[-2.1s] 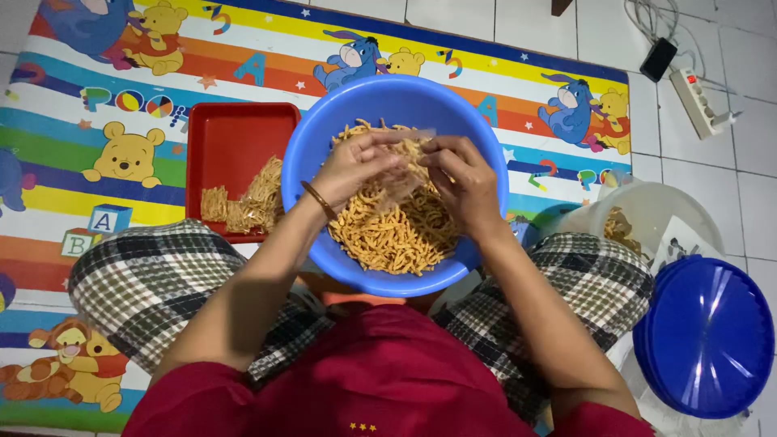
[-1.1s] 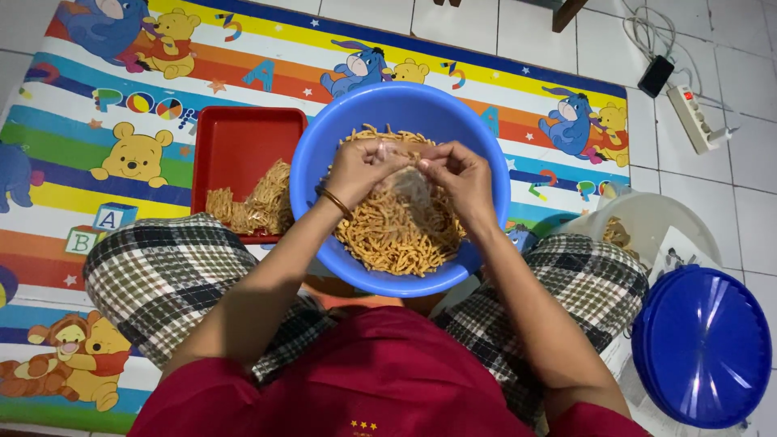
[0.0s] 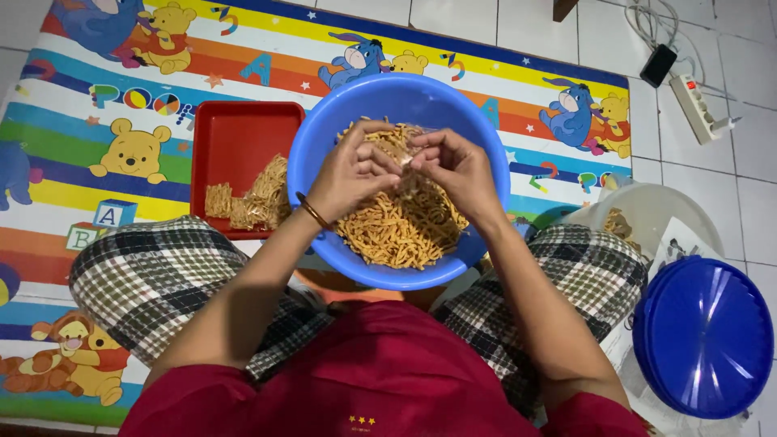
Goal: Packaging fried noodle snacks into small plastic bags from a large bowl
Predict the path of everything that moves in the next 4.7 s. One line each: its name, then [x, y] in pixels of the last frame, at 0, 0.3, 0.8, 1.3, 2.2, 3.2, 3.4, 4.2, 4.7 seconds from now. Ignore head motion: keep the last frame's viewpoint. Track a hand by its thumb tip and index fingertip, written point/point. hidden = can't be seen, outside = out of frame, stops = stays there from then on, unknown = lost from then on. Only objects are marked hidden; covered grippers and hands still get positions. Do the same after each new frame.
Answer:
small clear plastic bag: [404, 172] [404, 181] [389, 174] [379, 169] [377, 190] [395, 217] [396, 214] [392, 223] [392, 220]
bunch of fried noodle sticks: hidden hidden hidden hidden [427, 212] [430, 169] [423, 177] [420, 185] [418, 191]
left hand: [394, 179]/[389, 125] [391, 185]/[405, 165] [379, 184]/[371, 169] [362, 167]/[362, 147] [364, 177]/[374, 148] [387, 210]/[408, 192] [389, 205]/[403, 184] [399, 203]/[396, 200] [401, 206]/[399, 200]
right hand: [412, 166]/[414, 138] [417, 167]/[421, 140] [432, 173]/[434, 166] [391, 261]/[372, 222] [429, 219]/[424, 204] [447, 161]/[451, 147] [434, 178]/[439, 160] [419, 201]/[422, 177] [419, 199]/[414, 177]

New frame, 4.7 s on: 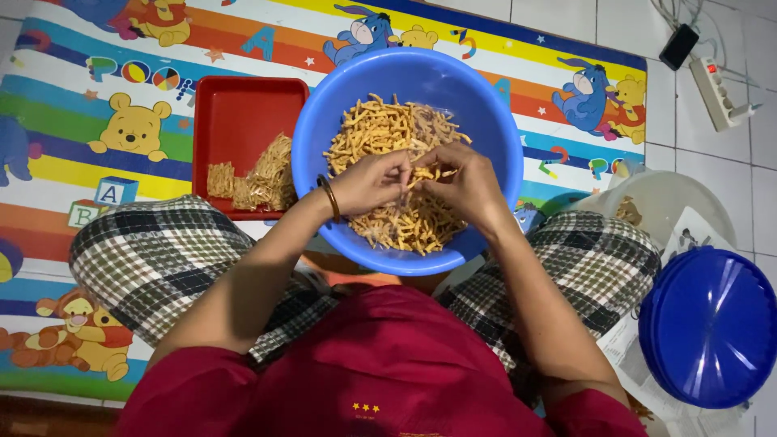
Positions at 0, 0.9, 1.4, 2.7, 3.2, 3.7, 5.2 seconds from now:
small clear plastic bag: [396, 206] [400, 199] [410, 183] [411, 180] [413, 154] [400, 134] [416, 151]
bunch of fried noodle sticks: [424, 176] [416, 185] [410, 193] [408, 190] [410, 161] [387, 137] [394, 154]
left hand: [406, 192]/[404, 186] [405, 177]/[403, 175] [411, 170]/[409, 167] [410, 168]/[410, 160] [393, 126]/[389, 82] [372, 124]/[388, 111] [391, 163]/[396, 136]
right hand: [425, 184]/[420, 162] [432, 176]/[423, 152] [451, 138]/[461, 122] [431, 153]/[449, 148] [448, 142]/[447, 137] [467, 134]/[465, 131] [486, 136]/[498, 115]

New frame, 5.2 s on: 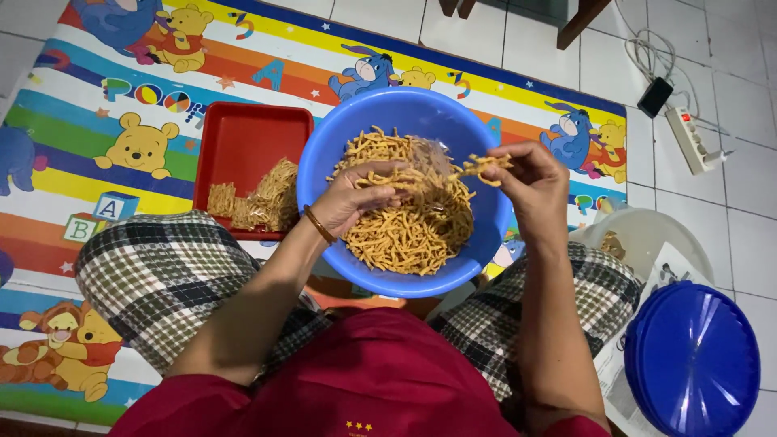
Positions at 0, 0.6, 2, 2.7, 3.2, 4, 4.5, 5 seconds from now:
small clear plastic bag: [415, 180] [415, 185] [412, 179] [421, 177] [423, 167] [410, 166] [397, 153] [405, 159]
small bunch of fried noodle sticks: [483, 165] [450, 173] hidden hidden hidden hidden hidden hidden
left hand: [392, 190]/[397, 165] [403, 198]/[414, 177] [401, 190]/[410, 166] [384, 161]/[395, 149] [397, 174]/[408, 180] [388, 162]/[398, 159] [362, 144]/[378, 133] [388, 173]/[388, 150]
right hand: [483, 169]/[493, 150] [441, 178]/[449, 157] [443, 159]/[449, 127] [440, 180]/[437, 135] [458, 145]/[473, 121] [451, 162]/[444, 154] [411, 227]/[410, 222] [403, 223]/[405, 216]

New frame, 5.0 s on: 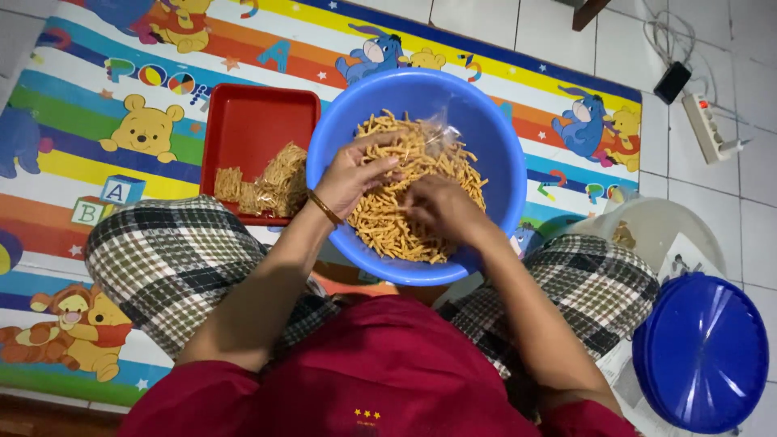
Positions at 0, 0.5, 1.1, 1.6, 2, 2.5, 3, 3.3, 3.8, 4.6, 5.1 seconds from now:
small clear plastic bag: [413, 146] [424, 159] [416, 163] [403, 138] [408, 142] [418, 159] [418, 169] [419, 154] [424, 158] [419, 161] [416, 149]
fried noodle stick: hidden [461, 139] [424, 150] hidden hidden hidden hidden hidden hidden hidden hidden
curved fried noodle stick: hidden hidden hidden hidden [407, 218] [467, 139] [430, 156] [492, 145] [471, 113] [423, 145] hidden
left hand: [396, 160]/[395, 136] [408, 172]/[407, 142] [412, 177]/[412, 152] [388, 151]/[384, 128] [391, 161]/[388, 137] [404, 174]/[401, 149] [415, 185]/[414, 161] [401, 170]/[403, 149] [403, 179]/[402, 156] [413, 179]/[414, 152] [404, 168]/[402, 140]
right hand: [410, 212]/[411, 205] [474, 141]/[484, 132] [435, 152]/[444, 137] [402, 221]/[404, 209] [414, 221]/[414, 213] [479, 146]/[489, 140] [447, 159]/[451, 142] [526, 124]/[527, 110] [501, 128]/[514, 126] [465, 138]/[445, 140] [481, 131]/[470, 124]

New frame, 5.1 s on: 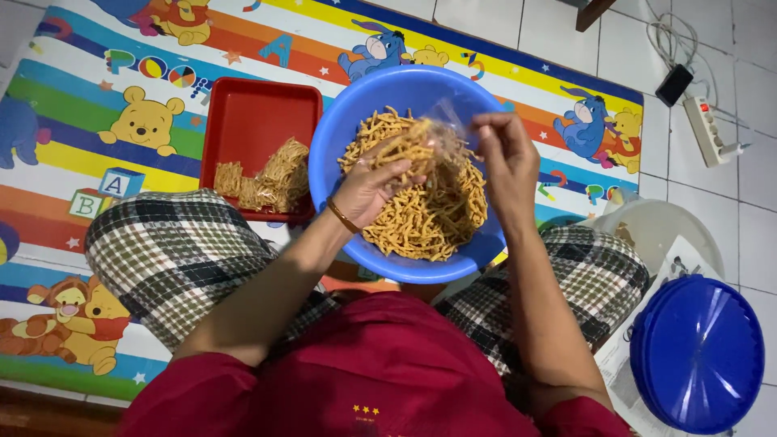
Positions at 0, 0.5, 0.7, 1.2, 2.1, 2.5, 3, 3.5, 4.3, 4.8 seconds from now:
small clear plastic bag: [420, 144] [415, 135] [422, 140] [423, 150] [425, 160] [418, 163] [413, 139] [419, 150] [421, 162] [404, 130]
fried noodle stick: hidden hidden hidden [497, 124] [440, 146] hidden hidden hidden hidden hidden
fried noodle stick: hidden hidden hidden hidden hidden hidden hidden [480, 145] [437, 146] hidden
left hand: [408, 164]/[406, 135] [409, 166]/[404, 131] [409, 170]/[402, 134] [414, 175]/[409, 136] [425, 186]/[424, 152] [425, 186]/[426, 150] [399, 144]/[400, 126] [414, 171]/[413, 137] [422, 184]/[419, 148] [394, 149]/[391, 118]
right hand: [486, 128]/[476, 120] [410, 201]/[400, 199] [401, 207]/[392, 201] [509, 133]/[513, 125] [449, 159]/[458, 149] [448, 161]/[452, 153] [450, 208]/[440, 203] [487, 148]/[494, 135] [444, 154]/[457, 140] [431, 179]/[431, 172]

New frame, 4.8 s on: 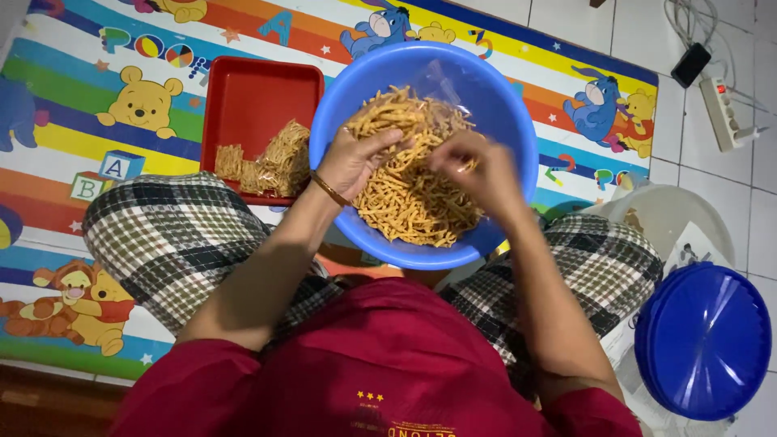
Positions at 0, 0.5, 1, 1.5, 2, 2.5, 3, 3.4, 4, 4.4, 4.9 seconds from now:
small clear plastic bag: [407, 115] [409, 114] [424, 141] [426, 151] [425, 149] [432, 151] [425, 151] [429, 135] [412, 117] [417, 120] [423, 125]
fried noodle stick: hidden hidden [479, 120] [448, 133] hidden hidden hidden hidden hidden hidden hidden
left hand: [396, 136]/[393, 103] [403, 145]/[395, 108] [420, 175]/[417, 134] [427, 182]/[425, 144] [418, 159]/[416, 133] [396, 129]/[424, 139] [400, 138]/[418, 128] [390, 120]/[418, 119] [373, 106]/[389, 93] [376, 108]/[392, 92] [407, 149]/[406, 110]
right hand: [434, 167]/[434, 160] [410, 199]/[410, 190] [492, 121]/[500, 111] [453, 141]/[469, 128] [445, 152]/[451, 144] [457, 148]/[457, 144] [452, 151]/[449, 144] [487, 123]/[482, 107] [410, 192]/[410, 190] [393, 179]/[384, 178] [501, 117]/[517, 114]

